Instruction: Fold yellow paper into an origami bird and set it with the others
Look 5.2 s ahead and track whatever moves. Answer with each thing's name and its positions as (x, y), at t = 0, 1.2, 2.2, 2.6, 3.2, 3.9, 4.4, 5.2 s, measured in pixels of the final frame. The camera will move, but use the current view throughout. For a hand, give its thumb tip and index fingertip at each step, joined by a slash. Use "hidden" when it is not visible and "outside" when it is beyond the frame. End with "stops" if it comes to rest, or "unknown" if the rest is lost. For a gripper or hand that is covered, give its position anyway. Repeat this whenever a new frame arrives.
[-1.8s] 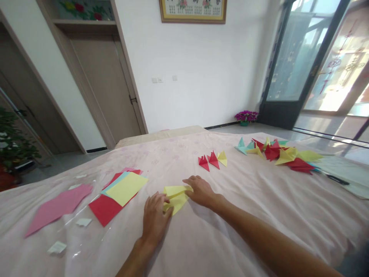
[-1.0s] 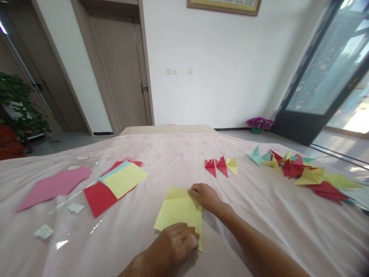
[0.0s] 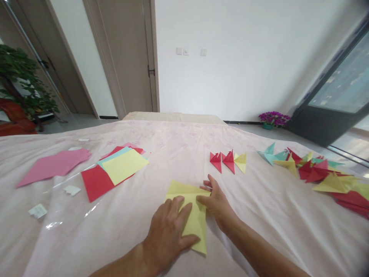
creased yellow origami paper: (191, 213) (203, 204) (196, 205) (195, 206) (194, 207) (194, 208) (197, 206) (199, 207)
left hand: (195, 239)/(192, 207) (188, 217)/(194, 207) (182, 201)/(186, 188) (179, 195)/(182, 183) (176, 191)/(180, 182) (175, 187)/(179, 182) (176, 188)/(181, 182) (178, 187)/(181, 182)
right hand: (199, 195)/(209, 175) (212, 190)/(208, 168) (202, 186)/(195, 185) (209, 198)/(192, 187) (202, 203)/(189, 190) (201, 202)/(189, 192) (205, 190)/(194, 185) (215, 194)/(198, 187)

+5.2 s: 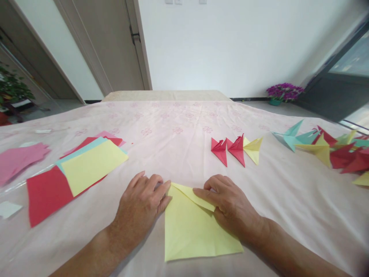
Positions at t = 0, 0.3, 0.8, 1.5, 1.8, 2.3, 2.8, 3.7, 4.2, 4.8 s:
creased yellow origami paper: (195, 225) (196, 226) (193, 226) (193, 226) (192, 224) (191, 222) (188, 216) (160, 216) (157, 211) (171, 201)
left hand: (166, 194)/(170, 185) (165, 193)/(170, 185) (166, 191)/(170, 183) (177, 208)/(186, 186) (179, 211)/(180, 183) (174, 203)/(169, 177) outside/(221, 251) (157, 273)/(181, 271) (176, 263)/(189, 248) (170, 240)/(182, 227)
right hand: (219, 201)/(193, 193) (205, 202)/(196, 199) (201, 208)/(197, 204) (209, 217)/(202, 209) (208, 216)/(203, 210) (220, 212)/(209, 200) (226, 230)/(223, 233) outside/(194, 261) outside/(193, 258) (217, 249)/(204, 236)

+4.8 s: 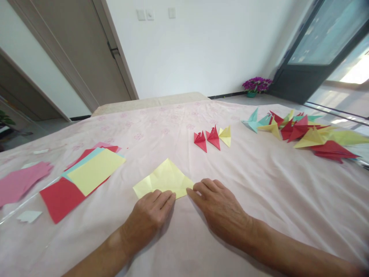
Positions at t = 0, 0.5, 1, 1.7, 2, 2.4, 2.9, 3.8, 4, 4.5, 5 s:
creased yellow origami paper: (164, 181) (166, 180) (164, 179) (167, 184) (172, 191) (169, 187) (167, 187) (164, 185) (164, 185) (169, 191) (170, 192)
left hand: (166, 205)/(175, 197) (170, 203)/(181, 192) (175, 201)/(185, 188) (187, 187)/(191, 171) (189, 185)/(185, 176) (183, 181)/(185, 181) (180, 184)/(184, 185) (182, 184)/(183, 186) (182, 183)/(184, 184) (160, 183)/(174, 177) (160, 186)/(172, 179)
right hand: (200, 205)/(190, 199) (211, 205)/(197, 196) (209, 204)/(195, 193) (206, 203)/(193, 193) (208, 204)/(194, 194) (209, 201)/(195, 193) (208, 202)/(197, 193) (207, 200)/(194, 188) stops

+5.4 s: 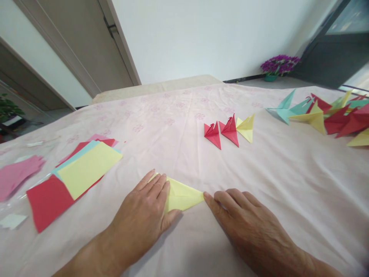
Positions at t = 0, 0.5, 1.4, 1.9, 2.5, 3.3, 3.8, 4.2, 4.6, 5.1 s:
creased yellow origami paper: (176, 196) (169, 194) (160, 194) (163, 194) (161, 197) (169, 195) (163, 208) (177, 205) (180, 196) (172, 199)
left hand: (177, 206)/(172, 185) (173, 198)/(180, 189) (190, 204)/(185, 194) (182, 206)/(191, 185) (185, 219)/(195, 194) (176, 209)/(176, 181) (137, 212)/(143, 206) (148, 221)/(155, 222) (167, 237)/(166, 213) (133, 224)/(147, 225)
right hand: (224, 214)/(207, 199) (223, 213)/(207, 201) (223, 212)/(207, 201) (225, 212)/(208, 202) (222, 214)/(209, 205) (208, 216)/(196, 197) (204, 198)/(197, 190) (185, 177)/(186, 186) (193, 177)/(186, 176) (198, 188)/(185, 173)

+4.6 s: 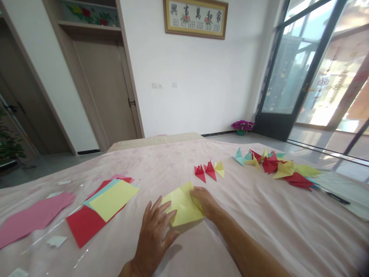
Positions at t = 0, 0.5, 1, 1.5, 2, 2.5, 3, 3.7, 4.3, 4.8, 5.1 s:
creased yellow origami paper: (183, 205) (179, 206) (175, 198) (172, 198) (171, 202) (165, 205) (171, 216) (174, 228) (170, 211) stops
left hand: (176, 232)/(176, 213) (158, 222)/(166, 222) (154, 207)/(160, 207) (156, 206)/(149, 193) (150, 208)/(151, 208) (153, 214)/(161, 211) (155, 220)/(164, 210) (158, 238)/(165, 228) (157, 222)/(156, 229) (156, 222)/(151, 231) (154, 222)/(149, 230)
right hand: (189, 194)/(185, 195) (192, 199)/(185, 192) (187, 190)/(182, 185) (186, 191)/(181, 188) (187, 192)/(187, 185) (186, 205)/(175, 197) (187, 207)/(173, 203) (188, 220)/(178, 218) (187, 207)/(193, 215) (189, 206)/(183, 199) (189, 207)/(180, 201)

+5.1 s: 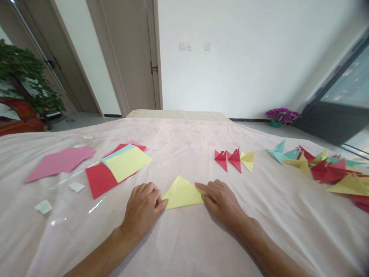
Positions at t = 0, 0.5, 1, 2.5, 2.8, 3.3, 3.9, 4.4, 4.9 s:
creased yellow origami paper: (182, 194) (182, 195) (182, 195) (184, 193) (183, 194) (182, 195) (183, 194) (200, 189) (203, 201)
left hand: (164, 199)/(158, 205) (166, 202)/(156, 208) (163, 196)/(155, 204) (183, 234)/(187, 205) (178, 238)/(183, 205) (162, 237)/(167, 205) (153, 244)/(156, 210) (173, 213)/(186, 201) (186, 202)/(194, 197)
right hand: (205, 194)/(196, 186) (205, 194)/(201, 199) (208, 196)/(200, 198) (206, 200)/(194, 187) (207, 198)/(195, 186) (208, 196)/(199, 184) (212, 196)/(203, 183) (224, 190)/(215, 182) (234, 199)/(222, 180)

